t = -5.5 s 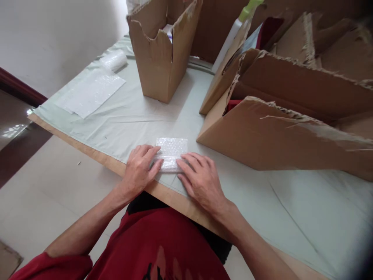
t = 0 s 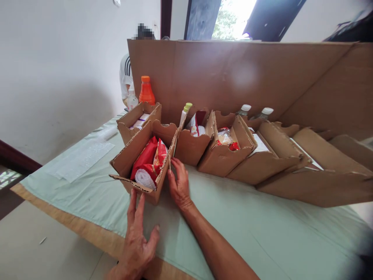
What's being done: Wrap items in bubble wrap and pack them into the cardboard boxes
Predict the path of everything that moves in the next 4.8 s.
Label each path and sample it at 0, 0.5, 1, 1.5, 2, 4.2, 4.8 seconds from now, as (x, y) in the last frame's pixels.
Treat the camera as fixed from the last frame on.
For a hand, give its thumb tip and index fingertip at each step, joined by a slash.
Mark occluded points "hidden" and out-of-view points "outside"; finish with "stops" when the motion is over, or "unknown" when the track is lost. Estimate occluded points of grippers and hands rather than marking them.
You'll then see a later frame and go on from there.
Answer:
cardboard box with red snack packets: (147, 163) (149, 165) (156, 147) (161, 136) stops
cardboard box with white and purple cartons: (137, 121) (137, 121) (137, 121) (137, 121) (137, 121) (224, 171) (210, 175)
folded bubble wrap sheet: (87, 160) (87, 160) (87, 160) (87, 160) (87, 160) (87, 160) (92, 152)
left hand: (151, 221)/(142, 195) (152, 220)/(141, 195) (159, 196)/(155, 171) (168, 184)/(169, 173) (129, 143)/(130, 128) (173, 192)/(174, 174) (97, 158)/(93, 153)
right hand: (171, 169)/(170, 158) (198, 141)/(194, 140) (190, 169)/(185, 160) (185, 182)/(179, 180) (185, 181)/(179, 181) unknown

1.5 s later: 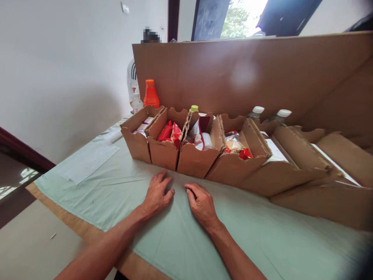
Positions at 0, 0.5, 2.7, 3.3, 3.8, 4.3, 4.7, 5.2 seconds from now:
cardboard box with white and purple cartons: (139, 134) (139, 134) (230, 183) (215, 185) stops
folded bubble wrap sheet: (94, 163) (94, 163) (94, 163) (97, 155) (122, 201) (142, 225) (139, 234) (197, 250)
left hand: (171, 190)/(172, 178) (132, 148)/(133, 133) (176, 200)/(177, 180) (102, 160)/(99, 156) (118, 213)/(122, 216) (109, 219)/(109, 209) (112, 218)/(109, 218) (158, 235)/(164, 229)

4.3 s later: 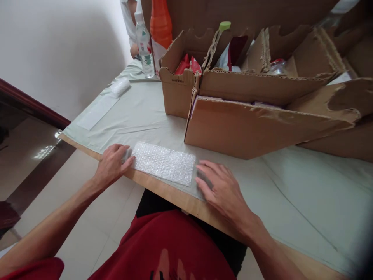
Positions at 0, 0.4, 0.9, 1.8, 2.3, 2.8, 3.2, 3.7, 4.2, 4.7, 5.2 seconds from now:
folded bubble wrap sheet: (164, 163) (162, 167) (226, 179) (223, 176) (225, 178) (245, 186) (245, 193) (252, 199) (247, 196) (235, 196) (232, 203)
left hand: (134, 158)/(133, 152) (137, 158)/(135, 158) (179, 168)/(184, 164) (197, 179)/(203, 179) (195, 180)/(202, 181) (198, 171)/(212, 158) (185, 165)/(185, 167) (192, 198)/(197, 199) (212, 189)/(224, 182) (208, 201)/(217, 180) (181, 221)/(207, 207)
right hand: (198, 175)/(193, 166) (189, 168)/(187, 170) (251, 183)/(252, 177) (233, 192)/(226, 185) (245, 176)/(239, 175) (256, 189)/(251, 192) (274, 200)/(268, 192) (301, 247)/(291, 241) (239, 199)/(228, 181) (267, 236)/(275, 213) (265, 252)/(252, 243)

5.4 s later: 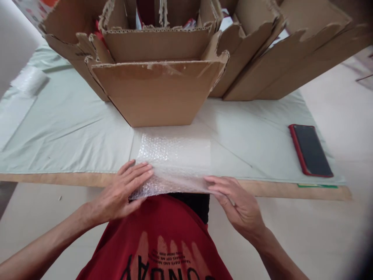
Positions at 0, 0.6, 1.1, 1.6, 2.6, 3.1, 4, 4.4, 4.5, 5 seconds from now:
cardboard box with white and purple cartons: (159, 79) (159, 79) (159, 79) (159, 79) (159, 79) (159, 79) (159, 79) (159, 79) (159, 79) (184, 86)
folded bubble wrap sheet: (176, 166) (180, 165) (179, 165) (182, 164) (182, 156) (198, 31) (174, 79) (171, 83) (180, 93) (180, 93)
left hand: (142, 191)/(155, 173) (141, 159)/(143, 146) (147, 161)/(152, 157) (151, 158)/(150, 159) (138, 166)/(152, 166) (107, 41)/(119, 35) (123, 33)/(128, 59) (109, 37)/(120, 56) (83, 69)/(92, 58) (149, 113)/(135, 94)
right hand: (216, 190)/(207, 190) (212, 163)/(215, 152) (235, 181)/(229, 171) (207, 163)/(207, 164) (207, 163)/(195, 159) (242, 4)/outside outside/(197, 32) (208, 10)/(206, 44) (250, 21)/(238, 36) (205, 104)/(204, 104)

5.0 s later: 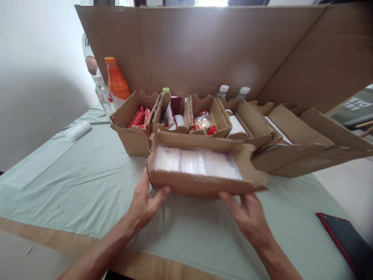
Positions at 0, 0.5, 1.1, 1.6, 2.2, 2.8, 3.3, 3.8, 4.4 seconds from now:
cardboard box with white and purple cartons: (201, 167) (198, 173) (206, 196) (267, 188) (196, 171) (183, 176) (37, 198) (106, 126) (111, 124)
left hand: (168, 186)/(157, 163) (157, 198)/(140, 162) (159, 236)/(147, 201) (191, 212)/(177, 168) (148, 201)/(131, 171) unknown
right hand: (221, 191)/(218, 183) (222, 201)/(218, 191) (230, 234)/(235, 209) (264, 231)/(291, 205) (205, 207)/(213, 180) (201, 209)/(205, 191) (111, 196)/(116, 164) (128, 197)/(121, 189) (126, 196)/(119, 192)

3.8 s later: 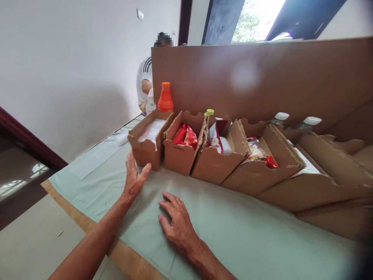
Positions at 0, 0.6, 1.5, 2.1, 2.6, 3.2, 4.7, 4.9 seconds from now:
cardboard box with white and purple cartons: (150, 140) (157, 140) stops
left hand: (149, 166)/(132, 152) (157, 183)/(159, 179) (197, 208)/(196, 199) outside outside outside outside/(304, 279) outside

